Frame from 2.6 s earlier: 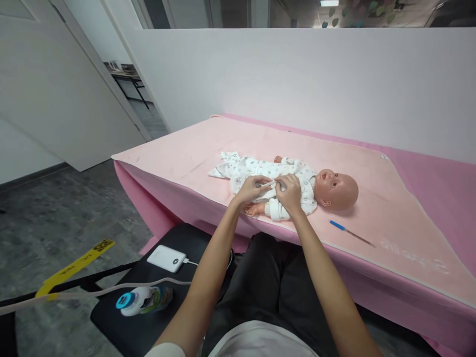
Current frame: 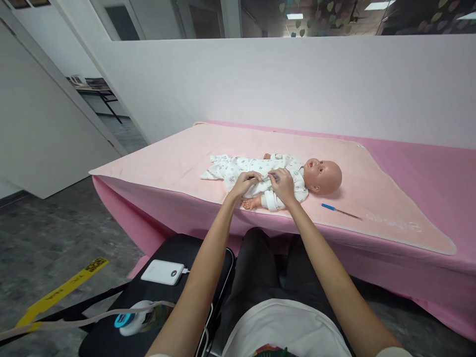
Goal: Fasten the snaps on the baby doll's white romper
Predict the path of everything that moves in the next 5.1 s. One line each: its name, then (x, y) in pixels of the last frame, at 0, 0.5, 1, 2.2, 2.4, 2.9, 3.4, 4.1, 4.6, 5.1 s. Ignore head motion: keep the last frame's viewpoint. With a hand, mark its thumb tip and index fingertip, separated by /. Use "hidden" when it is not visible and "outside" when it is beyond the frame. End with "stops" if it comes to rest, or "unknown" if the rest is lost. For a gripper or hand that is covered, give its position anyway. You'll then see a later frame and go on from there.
left hand: (260, 180)/(260, 183) (260, 181)/(264, 169) (258, 182)/(265, 174) (255, 185)/(266, 181) (255, 184)/(264, 179) (255, 182)/(263, 180) (256, 181)/(263, 181) (260, 169)/(264, 168) (260, 176)/(259, 172) (245, 171)/(250, 170)
right hand: (270, 175)/(266, 177) (270, 174)/(266, 176) (270, 175)/(266, 177) (272, 174)/(268, 177) (273, 173)/(268, 176) (272, 174)/(268, 176) (272, 174)/(268, 177) (272, 172)/(269, 174) (274, 180)/(270, 174) (345, 219)/(344, 217)

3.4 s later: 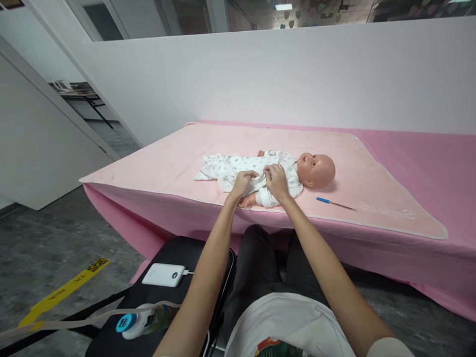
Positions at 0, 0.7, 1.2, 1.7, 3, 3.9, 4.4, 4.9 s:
blue-tipped pen: (336, 204) (336, 204) (336, 204) (336, 207) (318, 194) (353, 66) (313, 132) (286, 155)
left hand: (250, 179)/(258, 179) (253, 167)/(257, 165) (254, 174)/(253, 169) (239, 169)/(244, 169) stops
right hand: (266, 171)/(262, 174) (266, 169)/(263, 171) (268, 177)/(263, 171) (340, 211)/(339, 209) (308, 189)/(316, 201) (319, 71)/(305, 95) (299, 121)/(295, 129) (281, 133)/(281, 146)

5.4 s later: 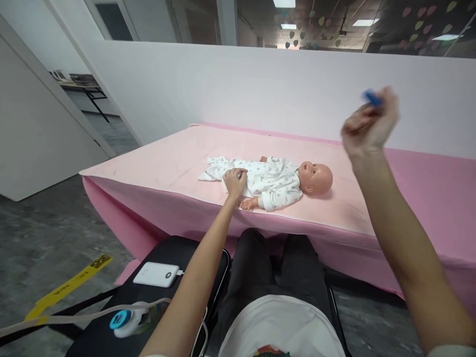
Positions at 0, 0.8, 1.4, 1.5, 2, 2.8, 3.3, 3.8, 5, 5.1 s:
blue-tipped pen: (379, 101) (306, 196) (329, 206) (329, 205) (327, 209) stops
left hand: (244, 173)/(248, 174) (244, 174)/(248, 174) (280, 165)/(282, 164) (290, 172)/(291, 170) (295, 174)/(295, 175) (286, 169)/(289, 170) (285, 168)/(288, 172) (287, 168)/(289, 172) (277, 175)/(278, 173) (277, 174)/(277, 175)
right hand: (351, 101)/(329, 125) (294, 186)/(305, 201) (327, 200)/(327, 204) (328, 202)/(327, 205) (321, 201)/(317, 202) (289, 175)/(286, 169) (288, 174)/(282, 172) (290, 174)/(285, 173) (297, 173)/(294, 171) (296, 173)/(293, 172)

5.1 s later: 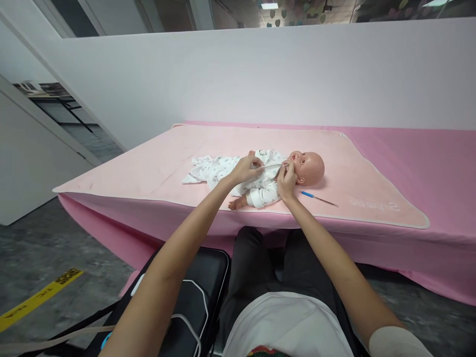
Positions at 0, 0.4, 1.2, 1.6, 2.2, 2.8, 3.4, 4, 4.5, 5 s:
left hand: (263, 169)/(264, 169) (261, 166)/(258, 166) (263, 166)/(262, 167) (260, 165)/(261, 169) (260, 167)/(259, 169) (258, 168)/(262, 169) (265, 168)/(264, 167) (262, 167)/(255, 172) (258, 167)/(258, 164) (249, 173)/(249, 172)
right hand: (284, 165)/(281, 164) (283, 166)/(280, 165) (283, 166)/(280, 165) (283, 167)/(280, 166) (283, 167)/(279, 166) (282, 167)/(279, 166) (281, 168)/(275, 163) (282, 168)/(275, 166) (268, 169)/(263, 169) (270, 168)/(270, 174)

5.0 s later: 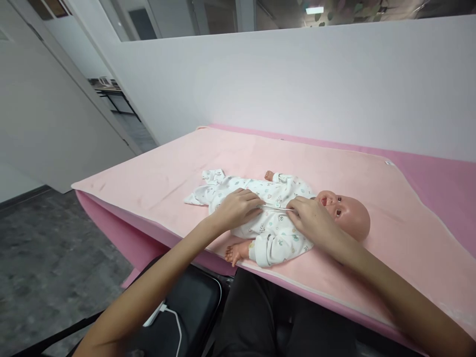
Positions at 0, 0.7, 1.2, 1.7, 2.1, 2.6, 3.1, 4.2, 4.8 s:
blue-tipped pen: (356, 270) (356, 270) (356, 270) (356, 270) (355, 273) (312, 181) (308, 186) hidden hidden
white patterned romper: (249, 208) (259, 205) (261, 206) (263, 206) (261, 206) (258, 210) (256, 208) stops
left hand: (262, 210)/(264, 206) (257, 215)/(269, 208) (257, 209)/(265, 203) (269, 198)/(276, 198) (278, 177)/(278, 186) (282, 166)/(293, 164) (255, 174)/(259, 175) (289, 174)/(280, 184) (290, 175)/(280, 186)
right hand: (291, 210)/(290, 217) (290, 214)/(291, 222) (294, 215)/(292, 219) (366, 254)/(368, 265) (389, 298)/(375, 295) (320, 179)/(315, 181) (309, 188)/(313, 198) (316, 185)/(312, 196) (321, 184)/(313, 195)

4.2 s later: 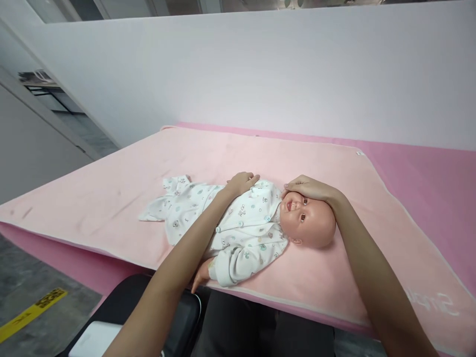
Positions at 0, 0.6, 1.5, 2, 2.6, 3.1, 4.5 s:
left hand: (260, 176)/(252, 186) (260, 177)/(251, 189) (261, 177)/(251, 189) (261, 176)/(252, 189) (262, 177)/(261, 179) (272, 223)/(266, 213) (260, 190)/(260, 185)
right hand: (282, 189)/(281, 199) (284, 189)/(280, 200) (281, 197)/(279, 208) (290, 179)/(283, 188) (287, 185)/(281, 192) (283, 192)/(295, 205) (269, 197)/(270, 200)

